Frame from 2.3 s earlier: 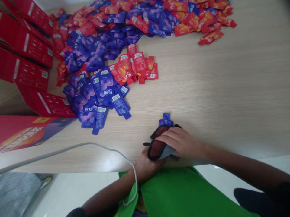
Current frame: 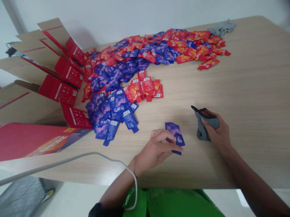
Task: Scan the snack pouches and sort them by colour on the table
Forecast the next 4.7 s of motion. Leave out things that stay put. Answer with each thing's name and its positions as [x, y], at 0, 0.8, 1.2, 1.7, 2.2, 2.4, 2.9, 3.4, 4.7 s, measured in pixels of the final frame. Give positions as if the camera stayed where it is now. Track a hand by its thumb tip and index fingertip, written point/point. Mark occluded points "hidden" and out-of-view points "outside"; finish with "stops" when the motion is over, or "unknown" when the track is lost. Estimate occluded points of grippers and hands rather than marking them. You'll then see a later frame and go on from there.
grey and dark red wiping cloth: [206, 124] [170, 146] [180, 117] [172, 134] [166, 151] [170, 134] [166, 149] [173, 110] [201, 118]
purple snack pouch: [175, 136] [174, 130] [173, 141] [170, 147] [173, 131] [170, 147] [172, 132] [170, 140] [169, 139]
left hand: [175, 149]/[182, 150] [170, 171]/[173, 164] [170, 171]/[174, 164] [169, 170]/[174, 164] [168, 168]/[173, 166] [168, 169]/[173, 164] [167, 167]/[173, 165] [168, 169]/[173, 163] [182, 156]/[172, 136]
right hand: [202, 120]/[205, 111] [175, 149]/[168, 139] [180, 122]/[177, 112] [172, 138]/[168, 129] [170, 151]/[164, 142] [169, 137]/[165, 129] [170, 150]/[164, 141] [175, 115]/[171, 105] [197, 115]/[199, 107]

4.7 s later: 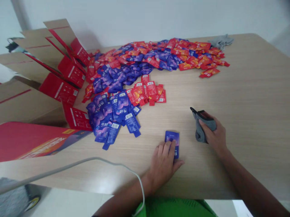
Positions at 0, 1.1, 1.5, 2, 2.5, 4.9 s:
grey and dark red wiping cloth: [204, 125] [203, 127] [201, 127] [202, 127] [201, 128] [219, 121]
purple snack pouch: [172, 144] [117, 112] [109, 110] [111, 112] stops
left hand: [185, 163]/[175, 141] [116, 115]/[109, 110] [112, 116]/[102, 108] [117, 118]/[109, 111] [142, 110]/[141, 107] [180, 163]/[175, 147]
right hand: [200, 121]/[202, 113] [199, 121]/[201, 115] [198, 122]/[200, 116] [197, 123]/[199, 117] [197, 122]/[198, 117] [215, 116]/[217, 111]

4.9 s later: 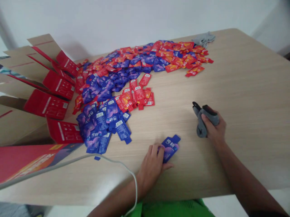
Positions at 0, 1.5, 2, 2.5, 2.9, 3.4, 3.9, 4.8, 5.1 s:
grey and dark red wiping cloth: [205, 120] [176, 129] [170, 125] [165, 141] [169, 131] [167, 120] [161, 150] [194, 117] [193, 117]
purple snack pouch: [169, 148] [166, 148] [165, 147] [163, 154] [165, 148] [163, 146] [165, 146] [167, 146] [162, 147]
left hand: [172, 166]/[166, 150] [164, 173]/[167, 167] [159, 172]/[167, 168] [160, 172]/[166, 166] stops
right hand: [200, 115]/[203, 110] [175, 135]/[172, 122] [171, 129]/[168, 119] [165, 148]/[160, 138] [168, 136]/[163, 124] [169, 124]/[165, 115] [162, 153]/[157, 146] [191, 114]/[196, 107] [190, 113]/[194, 107]

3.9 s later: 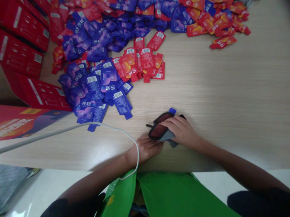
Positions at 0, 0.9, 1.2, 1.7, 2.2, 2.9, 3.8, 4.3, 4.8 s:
grey and dark red wiping cloth: [164, 129] [210, 100] [208, 99] [208, 100] [176, 124] [165, 131] [167, 123] [179, 114] [176, 105]
purple snack pouch: [168, 125] [170, 126] [166, 127] [176, 124] [167, 134] [175, 114] [167, 135] [168, 128] [168, 124]
right hand: [165, 132]/[160, 125] [208, 96]/[215, 88] [206, 94]/[212, 88] [204, 95]/[210, 88] [179, 128]/[177, 117] [171, 132]/[166, 122] [167, 127]/[162, 120] [180, 118]/[179, 106] [177, 110]/[175, 100]

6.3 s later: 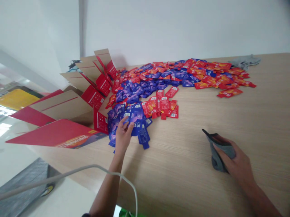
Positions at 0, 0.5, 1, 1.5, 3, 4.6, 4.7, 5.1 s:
grey and dark red wiping cloth: [221, 151] [219, 151] [219, 152] [220, 153] [222, 150] [220, 148] [225, 148] [235, 147]
purple snack pouch: [136, 115] [129, 116] [132, 125] [133, 128] [134, 132] stops
purple snack pouch: hidden hidden hidden hidden hidden [194, 88] [196, 93] [196, 153]
left hand: [134, 123]/[129, 117] [130, 121]/[124, 114] [137, 135]/[135, 127] [137, 136]/[137, 132] [202, 113]/[196, 113] [194, 94]/[191, 90] [196, 97]/[193, 95] [195, 156]/[194, 135]
right hand: [216, 146]/[217, 138] [215, 146]/[216, 139] [214, 147]/[216, 139] [214, 147]/[215, 139] [219, 142]/[220, 136] [217, 140]/[216, 134] [221, 139]/[221, 134] [231, 139]/[233, 135]

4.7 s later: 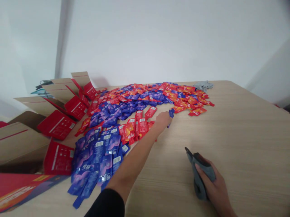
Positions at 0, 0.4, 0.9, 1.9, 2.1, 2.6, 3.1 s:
grey and dark red wiping cloth: [202, 175] [211, 173] [210, 171] outside [170, 193] outside [163, 208]
purple snack pouch: [171, 115] [175, 189] outside [174, 201] outside [175, 197] outside
left hand: [171, 119]/[169, 116] [174, 193]/[172, 164] outside/[165, 198] outside outside outside outside
right hand: [197, 165]/[198, 157] [205, 164]/[207, 157] [205, 164]/[208, 157] outside [171, 199]/[166, 182] outside/[152, 216] [167, 216]/[160, 195]

